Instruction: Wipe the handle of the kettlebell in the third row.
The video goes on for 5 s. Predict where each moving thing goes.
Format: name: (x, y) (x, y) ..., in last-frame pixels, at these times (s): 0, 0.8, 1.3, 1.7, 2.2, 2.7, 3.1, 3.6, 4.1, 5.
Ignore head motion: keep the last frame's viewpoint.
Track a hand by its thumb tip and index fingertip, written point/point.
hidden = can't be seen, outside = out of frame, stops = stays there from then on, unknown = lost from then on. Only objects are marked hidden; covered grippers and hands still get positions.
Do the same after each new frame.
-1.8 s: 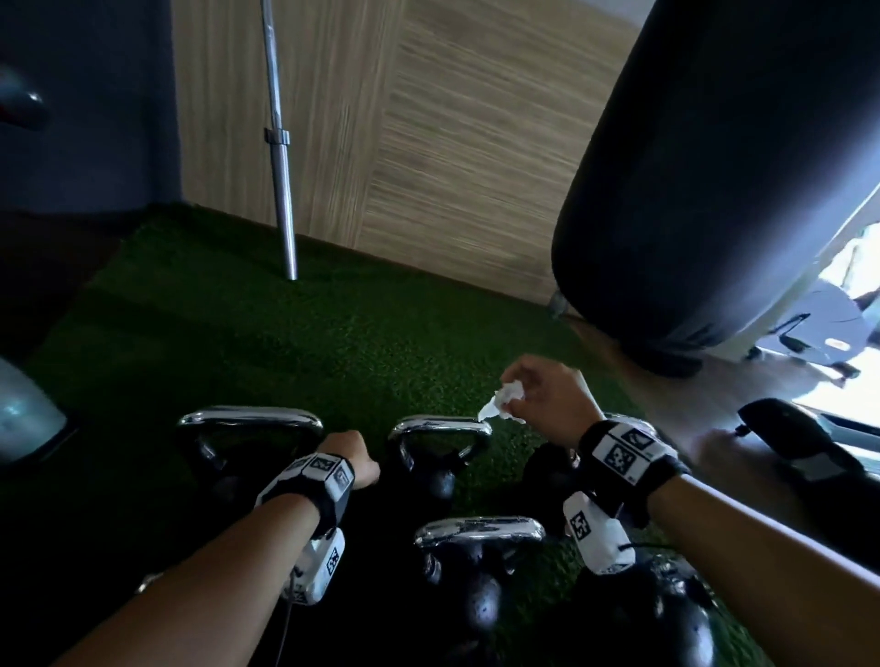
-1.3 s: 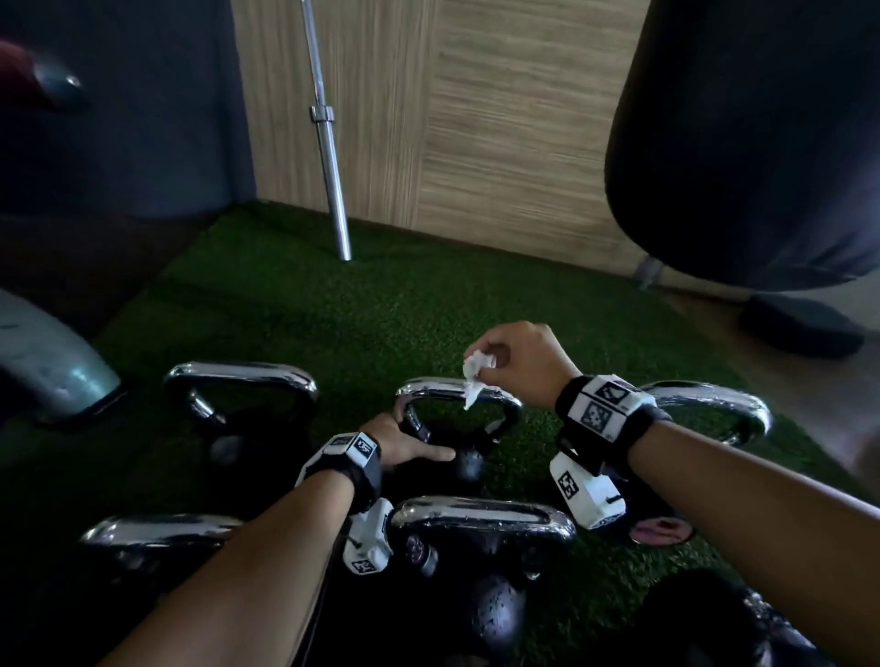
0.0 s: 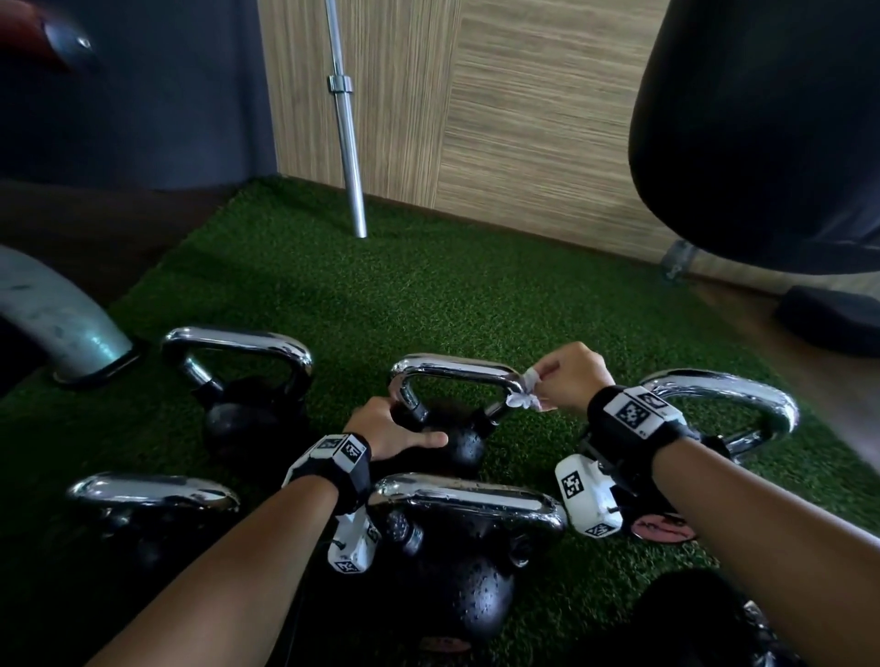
crumpled white wipe: (527, 392) (528, 341) (484, 335) (479, 371) (405, 358) (387, 383) (397, 409) (432, 382) (435, 380) (451, 361)
left hand: (446, 434)/(398, 410) (422, 313)/(427, 303) (475, 325)/(483, 323) (476, 366)/(484, 352) (395, 347)/(410, 342) (385, 386)/(401, 384) (406, 410)/(407, 418) (437, 369)/(428, 385) (434, 382)/(433, 374) (444, 366)/(450, 355)
right hand: (532, 390)/(529, 392) (540, 350)/(537, 338) (493, 335)/(506, 313) (500, 434)/(502, 420) (471, 438)/(483, 410) (472, 439)/(483, 412) (486, 447)/(484, 420) (508, 445)/(485, 447) (459, 434)/(458, 416) (465, 435)/(461, 412)

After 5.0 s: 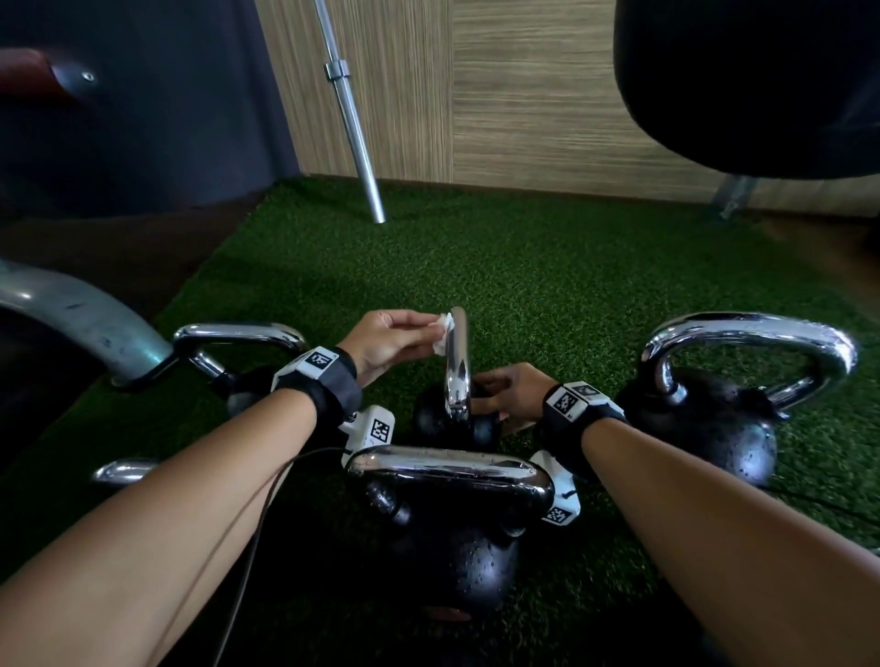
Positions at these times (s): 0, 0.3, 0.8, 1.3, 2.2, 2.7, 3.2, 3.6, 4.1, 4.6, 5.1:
crumpled white wipe: (443, 331) (440, 359) (443, 424) (416, 359) (498, 330) (476, 347) (478, 321) (467, 303) (444, 330) (439, 359) (448, 386)
left hand: (435, 338)/(442, 325) (433, 364)/(434, 351) (441, 427)/(435, 409) (414, 369)/(407, 354) (432, 439)/(424, 365) (461, 439)/(454, 430) (467, 449)/(460, 423) (466, 444)/(462, 403) (468, 435)/(466, 396) (468, 422)/(462, 371) (468, 434)/(463, 402)
right hand: (465, 406)/(465, 384) (465, 406)/(467, 386) (464, 406)/(467, 387) (484, 328)/(485, 318) (495, 324)/(501, 315) (475, 363)/(479, 346) (473, 332)/(475, 323) (466, 315)/(465, 298) (453, 341)/(448, 325) (445, 371)/(450, 352) (448, 389)/(435, 373)

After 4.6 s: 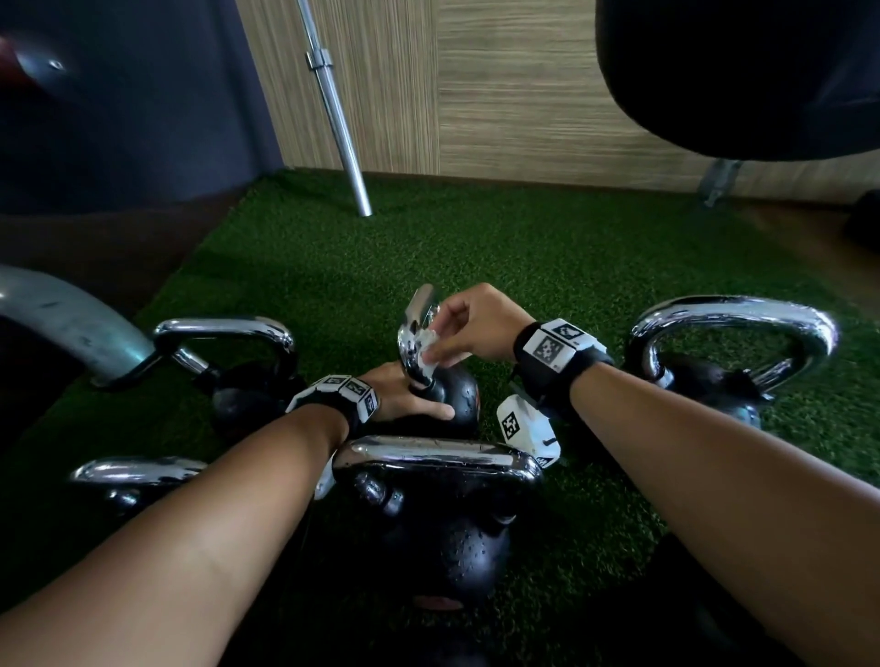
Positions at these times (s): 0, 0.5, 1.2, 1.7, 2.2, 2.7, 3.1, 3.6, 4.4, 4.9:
crumpled white wipe: (426, 349) (436, 376) (436, 363) (450, 331) (461, 307) (457, 318) (454, 331) (462, 327) (505, 351) (490, 335)
small black kettlebell with chrome handle: (437, 377) (439, 379) (439, 381) (440, 382) (442, 383) (443, 383) (443, 380) (436, 381) (433, 383) (419, 394)
left hand: (457, 412)/(451, 362) (458, 424)/(453, 392) (458, 431)/(449, 393) (455, 436)/(454, 404) (452, 437)/(456, 407) (460, 439)/(462, 404) (457, 434)/(457, 400) (463, 367)/(410, 357) (398, 344)/(431, 306) (322, 386)/(362, 351)
right hand: (433, 361)/(438, 342) (436, 380)/(423, 364) (439, 365)/(433, 351) (437, 350)/(455, 328) (454, 318)/(482, 295) (451, 321)/(474, 299) (453, 325)/(473, 294) (464, 328)/(436, 289) (499, 350)/(491, 327) (484, 340)/(487, 306)

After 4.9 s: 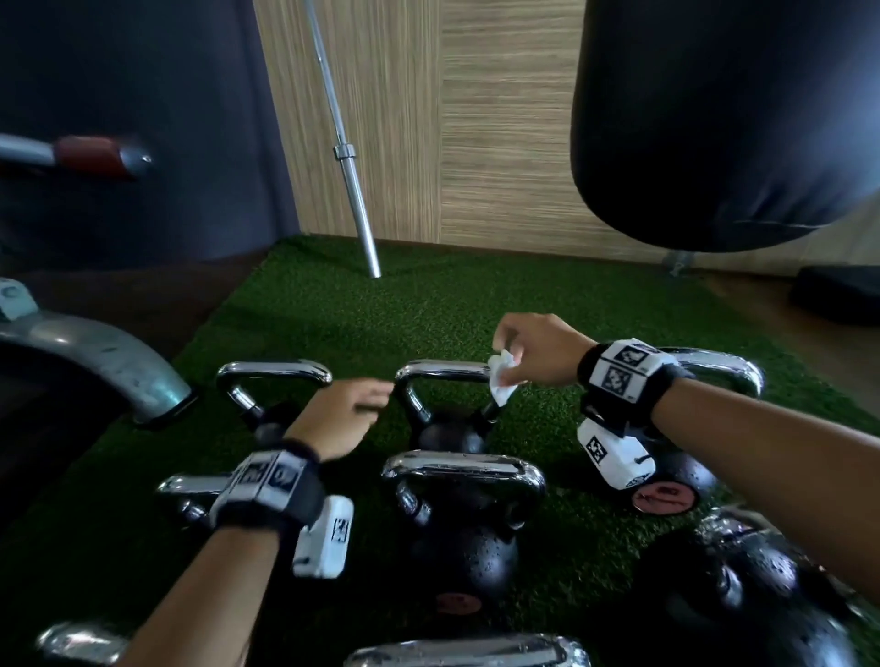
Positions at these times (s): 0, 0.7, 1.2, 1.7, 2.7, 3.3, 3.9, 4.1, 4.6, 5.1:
crumpled white wipe: (500, 375) (494, 470) (527, 473) (557, 496) (462, 418) (436, 409) (447, 449) (440, 451) (379, 466) (391, 520)
left hand: (364, 417)/(396, 389) (459, 581)/(430, 508) (455, 583)/(434, 526) (454, 582)/(436, 527) (403, 380)/(413, 368) (427, 413)/(432, 381) (443, 451)/(451, 438) (421, 457)/(432, 438) (367, 473)/(379, 452) (392, 516)/(405, 511)
right hand: (496, 379)/(498, 353) (491, 457)/(481, 450) (528, 448)/(520, 448) (555, 496)/(549, 479) (462, 420)/(463, 398) (527, 431)/(529, 374) (487, 543)/(502, 518) (484, 544)/(493, 502) (488, 544)/(495, 507) (493, 545)/(494, 507)

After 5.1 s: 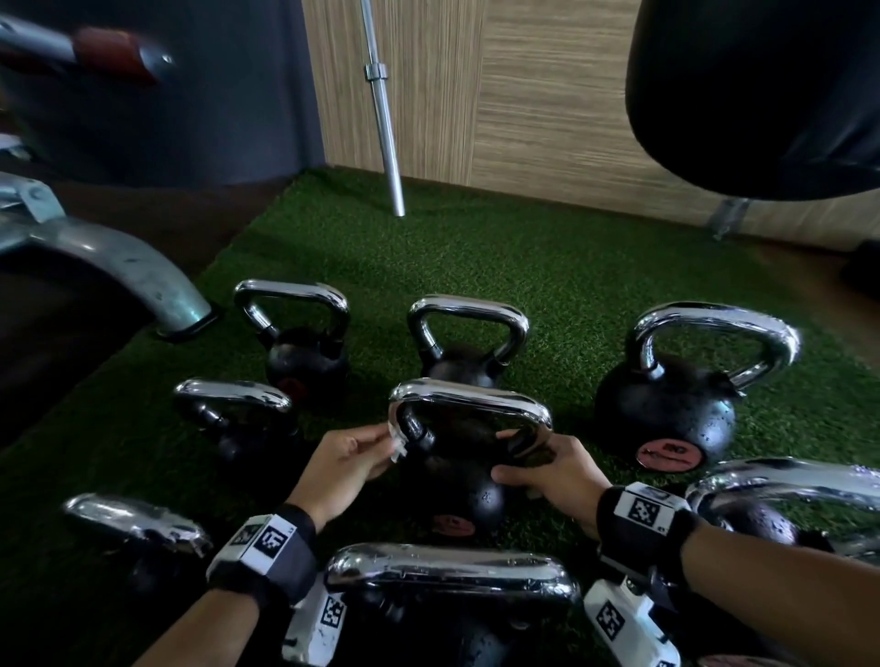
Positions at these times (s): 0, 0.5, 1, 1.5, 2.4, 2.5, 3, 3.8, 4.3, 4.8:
crumpled white wipe: (396, 443) (408, 405) (446, 381) (452, 358) (441, 409) (441, 406) (431, 467) (406, 343) (442, 349) (492, 391)
left hand: (397, 439)/(410, 436) (416, 402)/(418, 395) (446, 383)/(450, 396) (458, 358)/(458, 362) (439, 408)/(439, 406) (439, 407)/(436, 403) (431, 482)/(433, 465) (404, 364)/(388, 347) (428, 385)/(421, 344) (464, 536)/(460, 405)
right hand: (492, 477)/(498, 442) (528, 518)/(524, 505) (480, 482)/(475, 483) (461, 439)/(465, 425) (459, 439)/(463, 434) (463, 440)/(465, 428) (460, 440)/(460, 428) (476, 332)/(476, 324) (443, 345)/(435, 343) (491, 395)/(497, 386)

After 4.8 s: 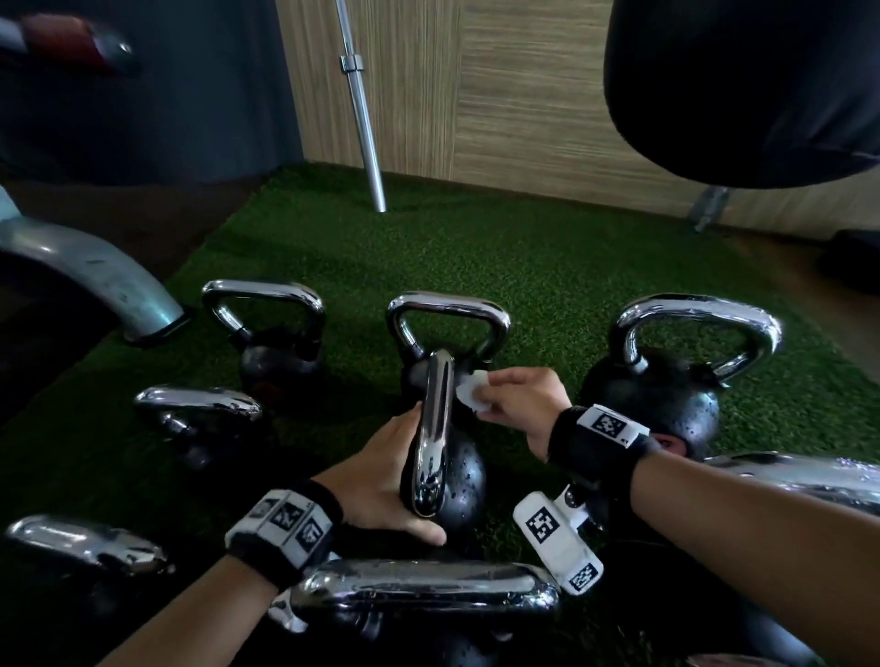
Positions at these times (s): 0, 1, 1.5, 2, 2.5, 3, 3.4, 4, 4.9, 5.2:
crumpled white wipe: (473, 391) (456, 352) (420, 346) (386, 375) (393, 410) (414, 441) (410, 437) (392, 389) (440, 359) hidden
medium black kettlebell with chrome handle: (440, 455) (431, 445) (421, 440) (416, 440) (415, 441) (417, 442) (419, 446) (422, 443) (426, 442) (433, 443)
left hand: (445, 542)/(439, 406) (432, 502)/(436, 417) (421, 490)/(425, 411) (414, 483)/(420, 406) (417, 477)/(427, 418) (425, 484)/(421, 415) (417, 496)/(412, 447) (423, 492)/(416, 428) (423, 496)/(422, 414) (424, 503)/(426, 420)
right hand: (471, 395)/(477, 385) (455, 357)/(453, 353) (438, 370)/(427, 354) (408, 391)/(394, 377) (398, 428)/(403, 410) (412, 441)/(392, 432) (413, 443)/(399, 433) (413, 400)/(403, 393) (436, 356)/(440, 361) (449, 373)/(445, 381)

